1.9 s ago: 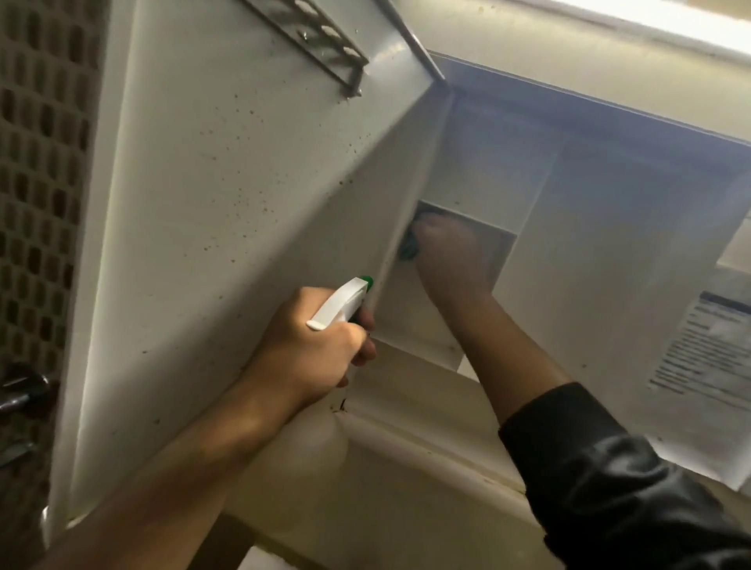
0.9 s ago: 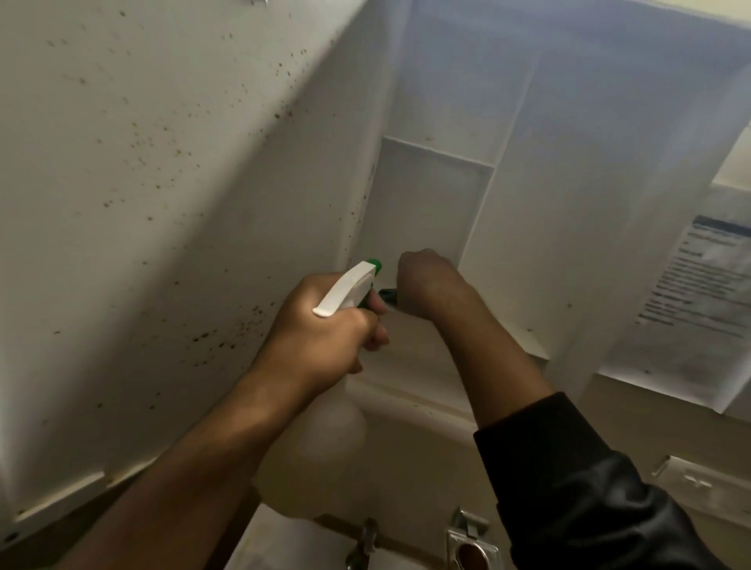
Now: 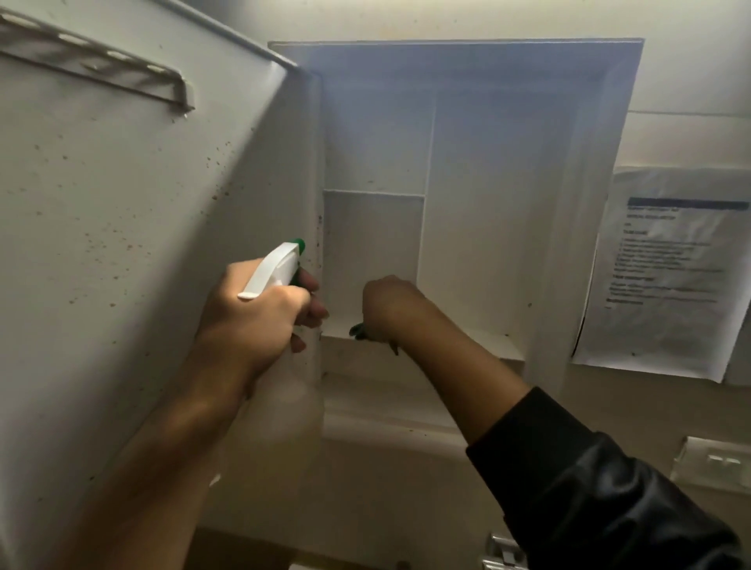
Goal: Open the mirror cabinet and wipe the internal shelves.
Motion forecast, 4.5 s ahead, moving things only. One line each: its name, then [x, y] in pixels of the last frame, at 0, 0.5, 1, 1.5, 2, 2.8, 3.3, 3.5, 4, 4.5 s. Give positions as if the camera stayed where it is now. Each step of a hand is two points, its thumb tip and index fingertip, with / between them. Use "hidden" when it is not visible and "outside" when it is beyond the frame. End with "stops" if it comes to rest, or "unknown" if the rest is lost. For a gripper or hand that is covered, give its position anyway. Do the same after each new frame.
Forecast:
spray bottle with white trigger head and green nozzle: [282, 374] [263, 410] [279, 423] [244, 431] [283, 419] [264, 430] [259, 436] [270, 434] [297, 403] [311, 404]
green cleaning cloth: [359, 331] [333, 218] [333, 308] [334, 246] [340, 282] [332, 316] [336, 268] [335, 307] [348, 327] [409, 293]
left hand: [295, 302]/[315, 293] [282, 338]/[298, 320] [305, 349]/[320, 331] [268, 349]/[282, 334] [296, 347]/[314, 333] [288, 357]/[303, 340] [279, 364]/[297, 353] [291, 367]/[307, 352] [321, 340]/[334, 322] [334, 332]/[347, 319]
right hand: [359, 327]/[378, 311] [336, 236]/[320, 236] [336, 309]/[333, 313] [335, 262]/[318, 249] [353, 267]/[350, 273] [338, 319]/[330, 318] [345, 275]/[346, 267] [341, 310]/[333, 298] [354, 331]/[340, 322] [373, 318]/[368, 309]

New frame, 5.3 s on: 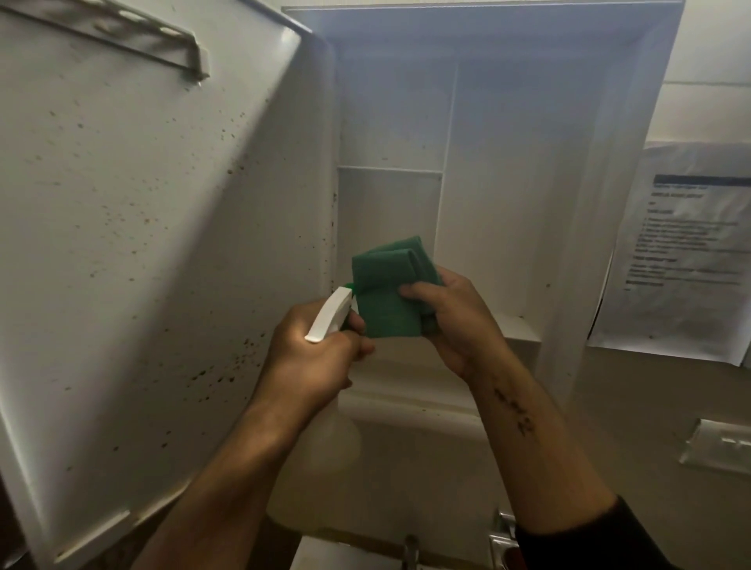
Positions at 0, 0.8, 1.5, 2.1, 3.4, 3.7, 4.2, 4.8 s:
spray bottle with white trigger head and green nozzle: [326, 411] [293, 373] [301, 393] [307, 398] [377, 224] [363, 244] [304, 239] [303, 242]
green cleaning cloth: [393, 286] [362, 189] [396, 194] [416, 198] [543, 154] [545, 166] [563, 126] [375, 152]
left hand: [351, 337]/[364, 330] [307, 320]/[322, 301] [333, 327]/[334, 317] [324, 332]/[335, 318] [407, 147]/[415, 146] [400, 166]/[415, 166] [350, 175]/[373, 168] [324, 168]/[348, 151]
right hand: [403, 288]/[396, 267] [362, 188]/[362, 170] [405, 187]/[405, 190] [415, 196]/[413, 191] [544, 155]/[560, 141] [546, 162]/[563, 150] [571, 121]/[592, 89] [381, 153]/[388, 151]

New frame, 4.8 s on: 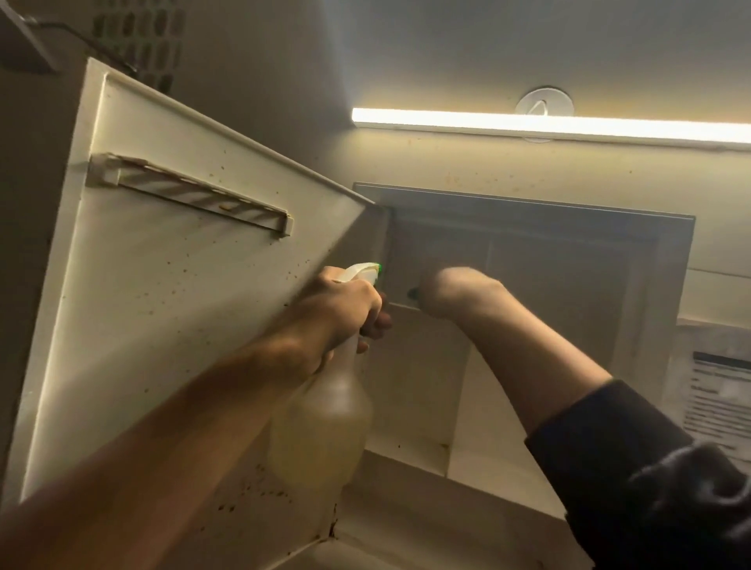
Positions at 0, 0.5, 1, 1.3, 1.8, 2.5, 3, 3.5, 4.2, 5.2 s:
spray bottle with white trigger head and green nozzle: [336, 378] [332, 390] [338, 387] [333, 385] [314, 394] [336, 394] [325, 388] [345, 392] [335, 385] [359, 388]
green cleaning cloth: [414, 294] [398, 290] [449, 304] [415, 290] [394, 256] [401, 291] [405, 256] [403, 286] [400, 271] [433, 294]
left hand: [368, 314]/[391, 302] [361, 314]/[385, 309] [368, 301]/[390, 304] [365, 298]/[384, 297] [347, 301]/[365, 300] [369, 309]/[383, 305] [359, 300]/[373, 298] [374, 311]/[386, 309] [360, 304]/[375, 303] [383, 315]/[391, 306]
right hand: [419, 297]/[426, 293] [408, 290]/[392, 288] [454, 288]/[461, 294] [404, 301]/[413, 294] [398, 255]/[392, 254] [421, 292]/[404, 287] [428, 271]/[427, 269] [406, 297]/[393, 290] [417, 271]/[416, 271] [432, 298]/[447, 293]

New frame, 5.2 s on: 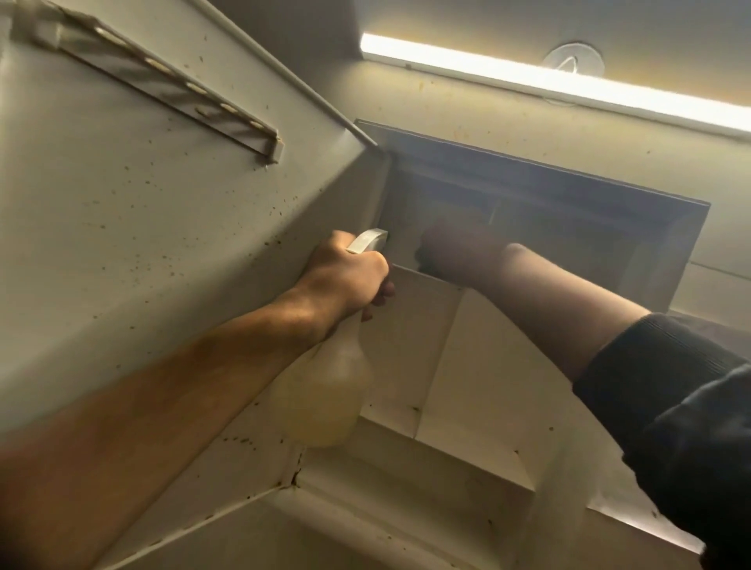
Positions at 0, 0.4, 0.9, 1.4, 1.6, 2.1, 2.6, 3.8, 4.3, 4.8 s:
spray bottle with white trigger head and green nozzle: [338, 343] [316, 343] [290, 349] [307, 368] [311, 365] [317, 378] [341, 384] [308, 380] [303, 458] outside
green cleaning cloth: [425, 257] [405, 244] [382, 222] [461, 206] [468, 212] [447, 274] [450, 269] [454, 296] [452, 420] [401, 526]
left hand: [373, 270]/[381, 262] [352, 261]/[369, 257] [324, 259]/[349, 258] [347, 290]/[366, 282] [350, 289]/[373, 283] [359, 289]/[378, 288] [381, 298]/[398, 297] [343, 302]/[371, 297] [343, 378]/[364, 360] [267, 550]/[292, 523]
right hand: [423, 261]/[439, 258] [407, 251]/[410, 247] [399, 231]/[398, 231] [449, 235]/[441, 235] [442, 235]/[442, 231] [442, 273]/[448, 269] [445, 262]/[448, 247] [445, 320]/[440, 279] [463, 408]/[456, 388] [420, 512]/[422, 482]

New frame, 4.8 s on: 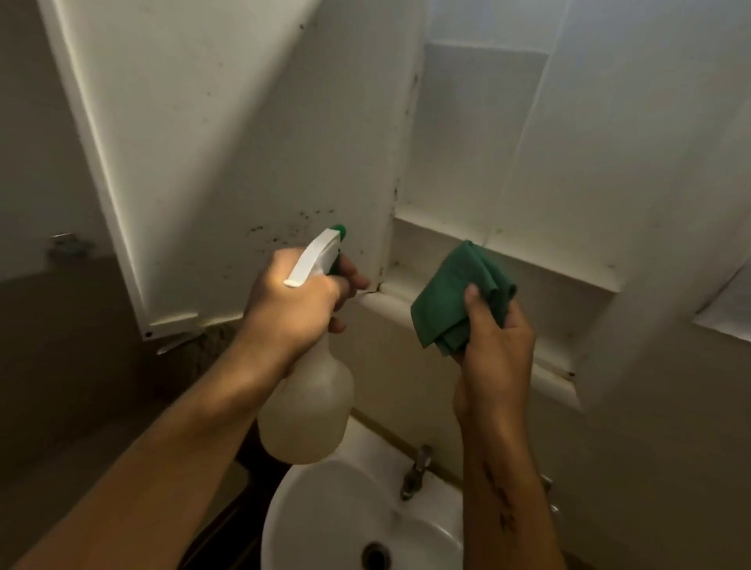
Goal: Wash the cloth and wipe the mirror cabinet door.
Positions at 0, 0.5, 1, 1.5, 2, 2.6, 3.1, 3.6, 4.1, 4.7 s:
spray bottle with white trigger head and green nozzle: [315, 350] [223, 406] [203, 399] [221, 412] [272, 399] [225, 416] [100, 470] [130, 433] [153, 419] [146, 437]
green cleaning cloth: [458, 299] [375, 301] [393, 285] [402, 281] [415, 287] [382, 254] [295, 229] [206, 271] [307, 279] [369, 282]
left hand: [336, 290]/[353, 274] [234, 339]/[249, 320] [210, 336]/[222, 321] [231, 343]/[249, 333] [286, 331]/[299, 320] [243, 346]/[256, 338] [129, 389]/[139, 368] [141, 366]/[158, 345] [172, 355]/[183, 336] [164, 374]/[177, 353]
right hand: [475, 287]/[482, 266] [388, 288]/[394, 272] [406, 277]/[407, 268] [414, 269]/[417, 261] [416, 280]/[426, 274] [369, 266]/[397, 244] [259, 238]/[303, 205] [197, 297]/[171, 273] [311, 299]/[283, 285] [360, 296]/[366, 274]

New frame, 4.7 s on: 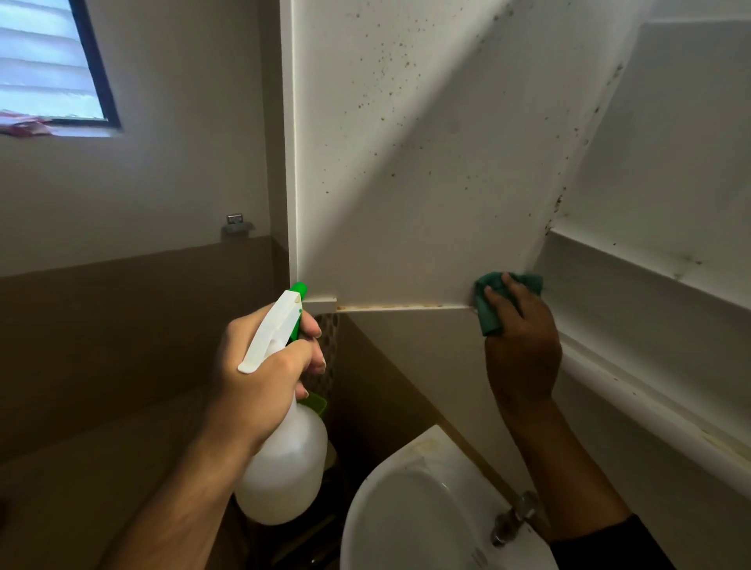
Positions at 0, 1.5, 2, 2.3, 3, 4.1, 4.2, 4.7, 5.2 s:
spray bottle with white trigger head and green nozzle: [289, 409] [291, 414] [306, 416] [288, 416] [309, 420] [400, 503] [401, 504] [412, 494] [420, 501]
green cleaning cloth: [502, 299] [380, 317] [475, 312] [342, 315] [430, 355] [520, 562] [519, 564] [540, 549] outside
left hand: [310, 355]/[322, 337] [313, 356]/[324, 340] [327, 358]/[340, 342] [308, 359]/[321, 342] [334, 365]/[348, 350] [431, 456]/[440, 452] [430, 456]/[443, 454] [443, 453]/[452, 448] [450, 460]/[461, 454]
right hand: [489, 311]/[500, 289] [391, 320]/[382, 305] [489, 315]/[480, 306] [352, 324]/[351, 313] [441, 356]/[430, 347] [516, 493]/[531, 530] [517, 496]/[533, 530] [534, 513]/[537, 533] [501, 568]/[514, 568]

